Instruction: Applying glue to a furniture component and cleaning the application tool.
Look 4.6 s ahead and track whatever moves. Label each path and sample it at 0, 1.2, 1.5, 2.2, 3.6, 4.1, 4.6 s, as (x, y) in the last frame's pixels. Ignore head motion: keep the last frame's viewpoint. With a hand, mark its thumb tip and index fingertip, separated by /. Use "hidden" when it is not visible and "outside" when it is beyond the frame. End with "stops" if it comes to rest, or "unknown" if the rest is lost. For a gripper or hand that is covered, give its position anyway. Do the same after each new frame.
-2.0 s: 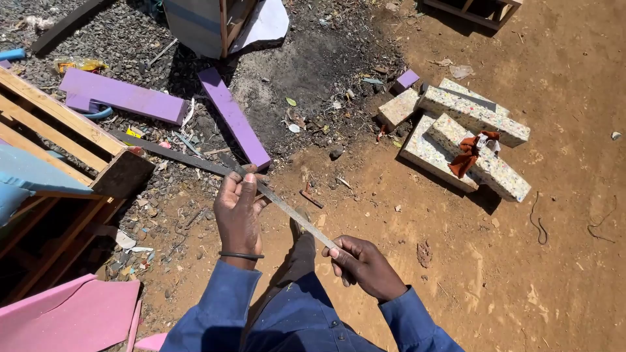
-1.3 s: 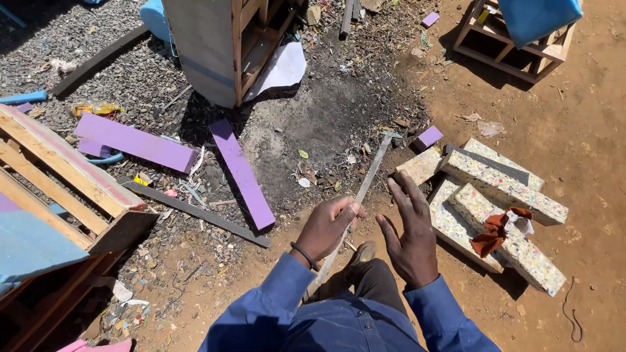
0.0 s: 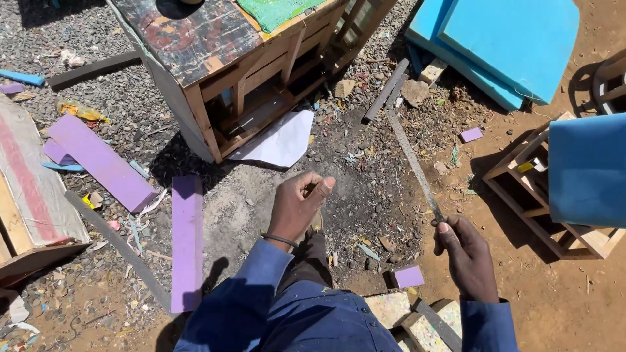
thin metal hacksaw blade: (416, 166) (436, 10) (428, 19) (294, 55) (233, 82) (241, 75) (246, 37)
yellow plastic glue bottle: (191, 2) (191, 2) (191, 2) (191, 2) outside outside outside
left hand: (334, 183)/(328, 185) (352, 64)/(351, 74) (352, 68)/(352, 79) (329, 56)/(326, 65) (257, 89)/(249, 89) (265, 89)/(258, 85) (269, 67)/(264, 72)
right hand: (442, 225)/(436, 237) (461, 51)/(460, 58) (452, 57)/(450, 65) (348, 71)/(336, 76) outside outside outside

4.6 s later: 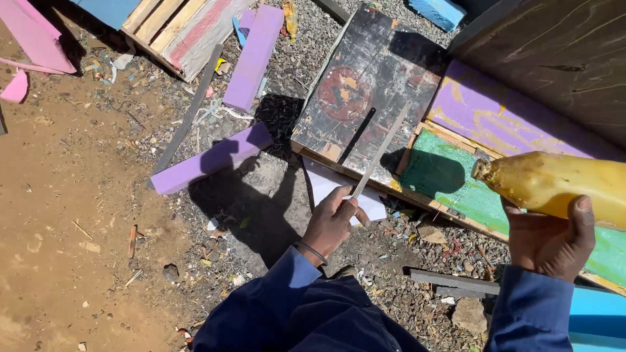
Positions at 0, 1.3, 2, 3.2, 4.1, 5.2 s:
thin metal hacksaw blade: (377, 159) (462, 166) (480, 157) (498, 140) (490, 170) (484, 181)
yellow plastic glue bottle: (567, 188) outside outside outside outside outside
left hand: (353, 200)/(354, 189) (396, 223)/(408, 198) (402, 220)/(421, 200) (412, 208)/(423, 213) (405, 224)/(415, 210) (407, 219)/(409, 222)
right hand: (577, 196)/(571, 169) (586, 168)/outside (501, 231)/(600, 225) (484, 253)/(597, 231) outside (526, 246)/outside

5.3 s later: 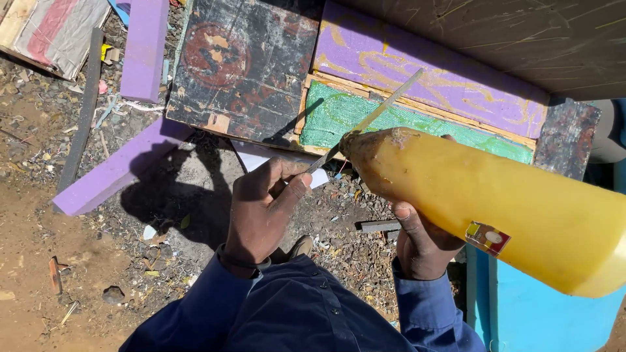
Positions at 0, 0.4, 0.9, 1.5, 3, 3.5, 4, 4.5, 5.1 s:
thin metal hacksaw blade: (361, 126) (360, 105) (367, 129) (370, 122) (368, 90) (271, 67) (336, 52) (219, 63) (173, 128)
yellow plastic glue bottle: (489, 203) (474, 195) (549, 127) (574, 107) (498, 142) (470, 93) (485, 166) (402, 148) (380, 139)
left hand: (299, 180)/(302, 181) (309, 156)/(310, 159) (307, 174)/(298, 191) (303, 175)/(307, 170) (314, 146)/(327, 148) (218, 112)/(224, 127) (280, 72)/(286, 65) (194, 120)/(191, 103) (153, 196)/(145, 185)
right hand: (392, 193)/(469, 171) (379, 190)/(443, 164) (483, 123)/(546, 118) (509, 103)/(552, 95) (438, 134)/(470, 129) (485, 86)/(464, 81) (508, 170)/(477, 161) (360, 145)/(394, 141) (336, 160)/(364, 138)

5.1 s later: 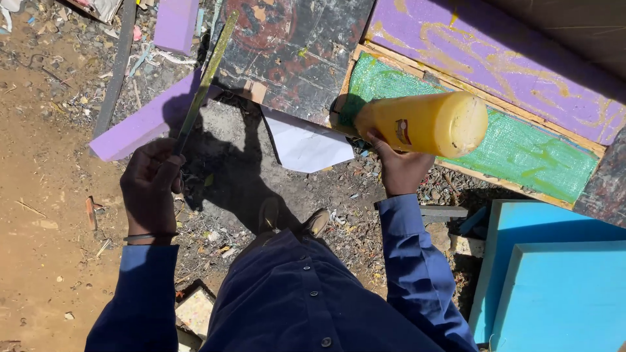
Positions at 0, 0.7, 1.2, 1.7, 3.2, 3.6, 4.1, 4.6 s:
thin metal hacksaw blade: (203, 88) (296, 64) (346, 69) (347, 72) (323, 97) (365, 89) (276, 99) (230, 111)
yellow plastic glue bottle: (423, 124) (425, 155) (475, 185) (541, 210) (597, 146) (555, 136) (558, 162) (604, 137)
left hand: (179, 157)/(173, 146) (238, 127)/(234, 117) (288, 125)/(289, 107) (289, 128)/(288, 107) (285, 157)/(280, 139) (325, 156)/(320, 141) (256, 178)/(254, 163) (212, 192)/(208, 175)
right hand: (369, 141)/(404, 120) (410, 161)/(444, 160) (438, 176)/(468, 174) (508, 189)/(532, 200) (581, 132)/(593, 147) (587, 141)/(549, 125) (572, 151)/(539, 144) (605, 124)/(588, 121)

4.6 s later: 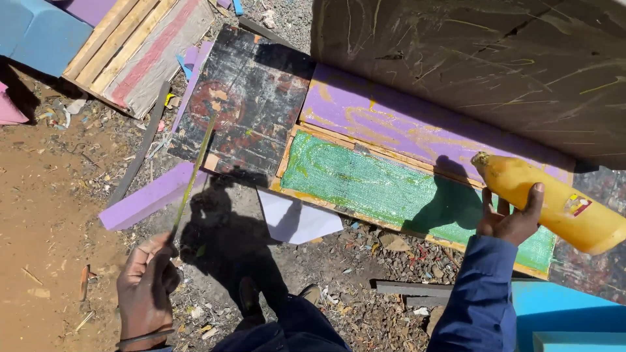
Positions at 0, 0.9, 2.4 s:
thin metal hacksaw blade: (193, 179) (137, 232) (54, 251)
yellow plastic glue bottle: (550, 200) (377, 104) (282, 86)
left hand: (164, 250)/(165, 235) (129, 318)/(152, 295) (84, 310)/(82, 304)
right hand: (539, 188)/(534, 187) (364, 121)/(371, 110) (305, 111)/(324, 122)

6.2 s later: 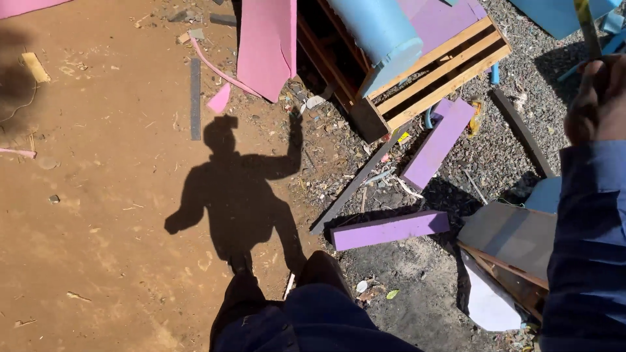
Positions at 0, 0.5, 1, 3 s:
thin metal hacksaw blade: (585, 22) (500, 244) (455, 239) hidden
right hand: (565, 73)/(562, 85) (513, 256)/(508, 269) (464, 263)/(459, 270) (318, 223)/(315, 222)

